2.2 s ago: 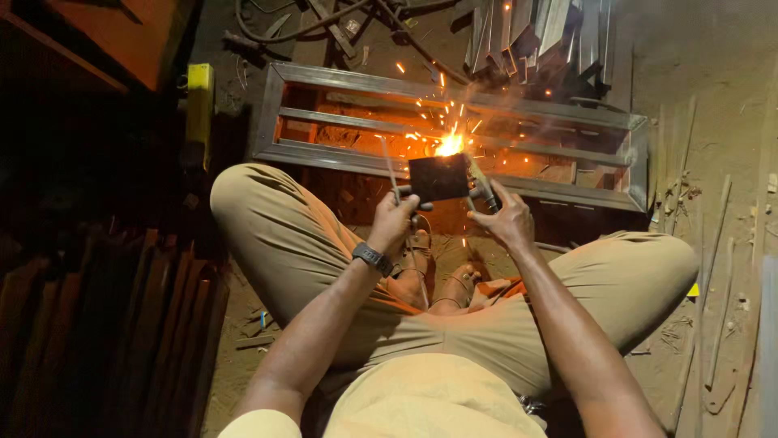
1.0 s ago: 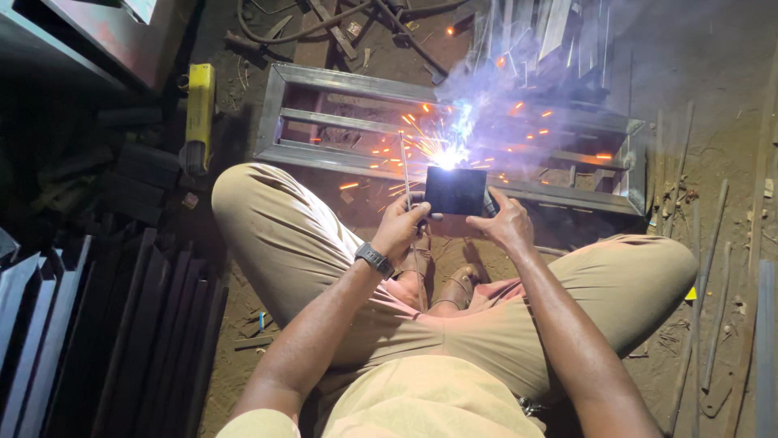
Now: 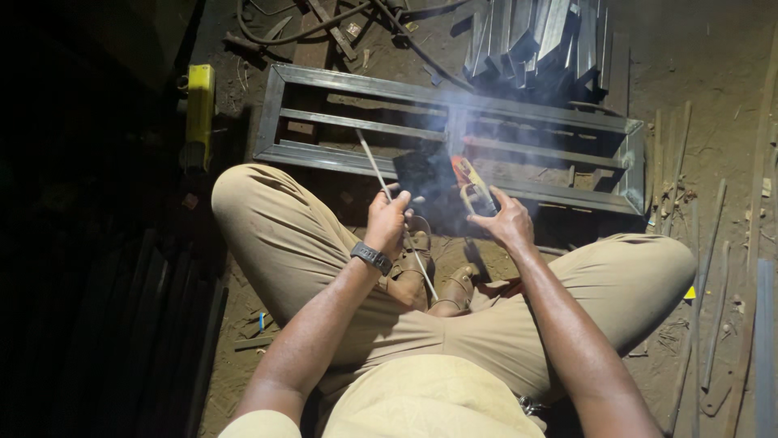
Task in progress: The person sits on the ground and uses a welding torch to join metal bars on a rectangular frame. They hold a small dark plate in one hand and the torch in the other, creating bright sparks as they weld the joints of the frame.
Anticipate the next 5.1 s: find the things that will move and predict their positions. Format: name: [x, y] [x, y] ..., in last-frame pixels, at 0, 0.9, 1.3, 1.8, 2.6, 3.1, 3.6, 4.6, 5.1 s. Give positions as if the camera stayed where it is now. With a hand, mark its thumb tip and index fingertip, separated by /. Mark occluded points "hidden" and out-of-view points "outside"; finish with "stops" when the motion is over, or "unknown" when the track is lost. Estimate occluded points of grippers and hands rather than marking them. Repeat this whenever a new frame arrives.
small dark welding glass plate: [423, 169] [424, 172] [406, 167] [443, 180] [442, 182] [404, 167] [460, 193] [409, 167] [458, 190]
welding torch (electrode holder): [477, 190] [482, 190] [480, 191] [483, 193] [484, 187] [481, 191] [493, 203] [483, 190] [493, 201]
long welding electrode rod: [396, 214] [399, 220] [391, 214] [405, 215] [405, 219] [388, 214] [412, 211] [392, 213] [411, 209]
left hand: [406, 193]/[402, 185] [406, 195]/[403, 189] [396, 191]/[393, 184] [418, 198]/[417, 188] [418, 200]/[417, 195] [392, 191]/[389, 185] [429, 208]/[433, 198] [396, 191]/[392, 184] [429, 205]/[430, 197]

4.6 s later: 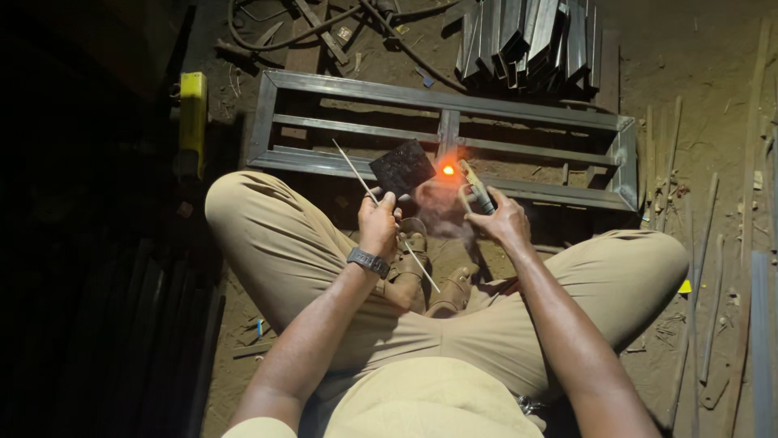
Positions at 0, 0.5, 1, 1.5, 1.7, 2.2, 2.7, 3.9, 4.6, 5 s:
small dark welding glass plate: [402, 169] [451, 191] [426, 179] [403, 169] [408, 171] [463, 198] [460, 197] [390, 115] hidden hidden
welding torch (electrode holder): [477, 190] [487, 201] [483, 195] [480, 189] [479, 190] [485, 196] [492, 203] [701, 124] [534, 183] [540, 183]
long welding electrode rod: [387, 215] [405, 211] [396, 213] [388, 215] [390, 215] [400, 209] [410, 201] hidden [396, 186] [365, 174]
left hand: [390, 194]/[386, 187] [423, 206]/[424, 199] [417, 204]/[418, 196] [391, 193]/[387, 187] [396, 194]/[391, 187] [431, 211]/[434, 204] [430, 213]/[433, 206] [354, 119]/[357, 123] [428, 180]/[420, 183] [400, 158]/[395, 159]
right hand: [468, 219]/[492, 188] [469, 222]/[491, 190] [469, 214]/[491, 187] [471, 218]/[494, 187] [470, 218]/[495, 188] [473, 218]/[492, 184] [472, 215]/[493, 189] [674, 153]/[684, 146] [535, 208]/[561, 192] [541, 211]/[568, 187]

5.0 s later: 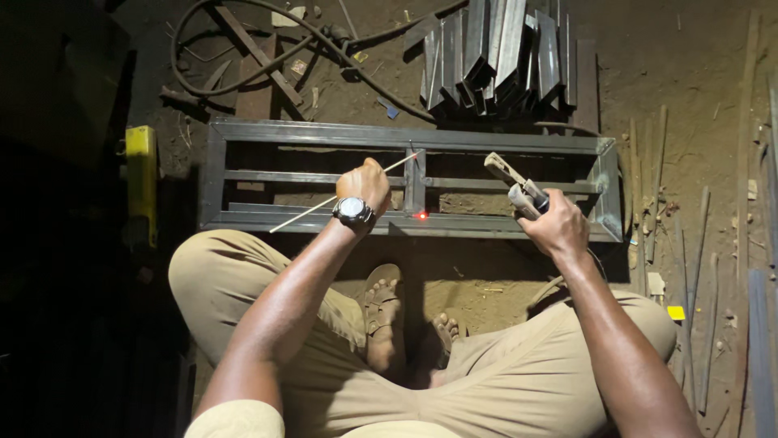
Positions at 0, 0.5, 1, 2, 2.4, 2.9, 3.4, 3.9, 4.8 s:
small dark welding glass plate: hidden [419, 186] [417, 189] [274, 116] [303, 121] [308, 89] [243, 82] [271, 88] [370, 192]
welding torch (electrode holder): [518, 192] [490, 201] [490, 202] [548, 179] [593, 176] [640, 175] [627, 183] [706, 190] [728, 215]
long welding electrode rod: [344, 193] [378, 192] [375, 194] [445, 118] [517, 122] [573, 83] [579, 69] [747, 98] hidden
left hand: [378, 175]/[373, 176] [424, 194]/[396, 186] [418, 190]/[395, 188] [264, 122]/[253, 119] [288, 121]/[277, 120] [282, 100]/[281, 97] [247, 110]/[246, 111] [239, 84]/[243, 84] [386, 161]/[381, 163]
right hand: [521, 219]/[545, 195] [490, 230]/[500, 212] [491, 230]/[500, 221] [547, 199]/[541, 186] [575, 201]/[595, 191] [624, 193]/[638, 189] [624, 191]/[609, 190] [722, 184]/[699, 186] [775, 216]/[744, 205]

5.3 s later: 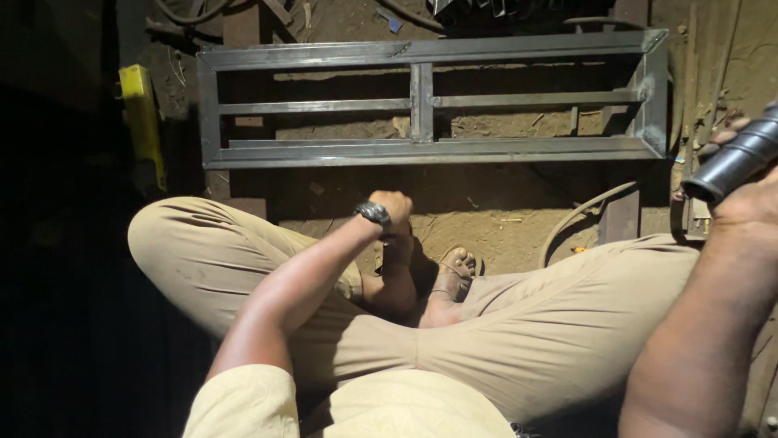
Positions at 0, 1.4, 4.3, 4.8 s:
left hand: [406, 222]/[403, 217] [454, 238]/[454, 237] [293, 193]/[286, 195] [259, 195]/[254, 196]
right hand: outside/[751, 134] [706, 115]/[675, 115] unknown

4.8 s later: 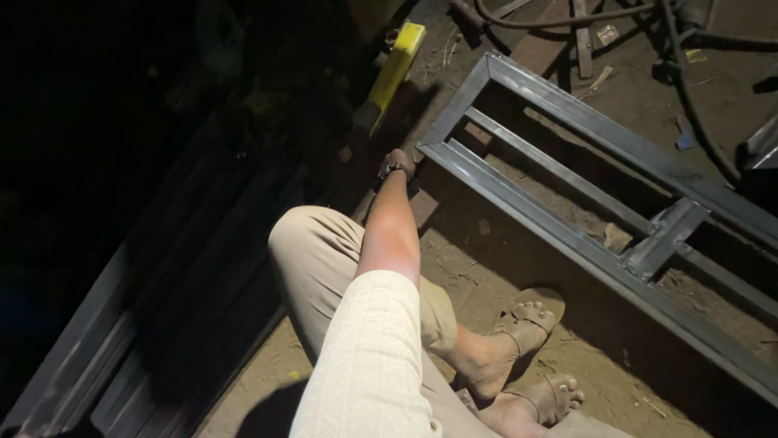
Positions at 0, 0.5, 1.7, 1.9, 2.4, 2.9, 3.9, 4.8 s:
small dark welding glass plate: hidden hidden [572, 156] [595, 156] [572, 142] [583, 154] [593, 151] [595, 154]
short thin metal rod: hidden hidden [561, 174] [680, 139] [663, 154] [650, 165] hidden [655, 187]
left hand: [408, 161]/[403, 159] [403, 157]/[399, 156] [624, 137]/[627, 133] [649, 152]/[638, 150] [626, 156]/[622, 160] [638, 169]/[637, 172] [640, 181]/[635, 180] [645, 175]/[639, 176]

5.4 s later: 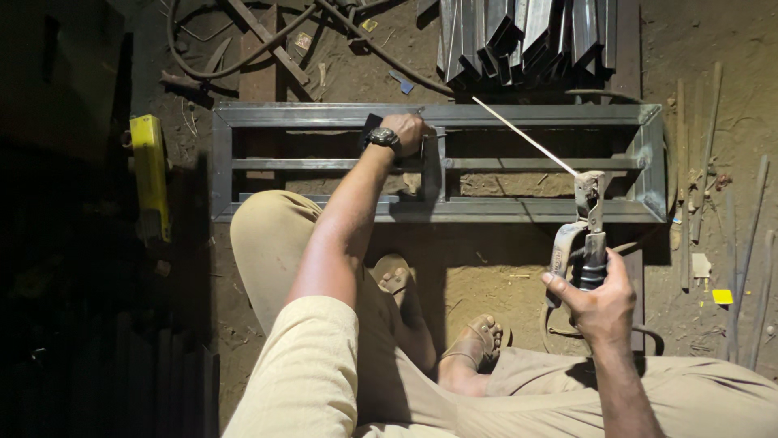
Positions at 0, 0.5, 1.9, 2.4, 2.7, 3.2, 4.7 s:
small dark welding glass plate: [373, 129] [373, 131] [396, 193] [429, 207] [430, 212] [342, 169] [443, 205]
welding torch (electrode holder): [588, 234] [587, 235] [532, 245] [534, 241] [568, 260] [561, 250] [572, 261]
long welding electrode rod: [525, 136] [524, 139] [462, 180] [458, 174] [500, 177] [482, 161] [512, 180]
left hand: [416, 135]/[431, 133] [419, 136]/[425, 134] [363, 207]/[357, 200] [394, 219]/[388, 212] [391, 217]/[388, 209] [335, 190]/[330, 185] [416, 234]/[415, 225]
right hand: [549, 275]/[583, 253] [550, 277]/[583, 254] [507, 294]/[563, 242] [510, 294]/[567, 242] [563, 268]/[560, 256] [532, 293]/[593, 249] [569, 270]/[567, 254]

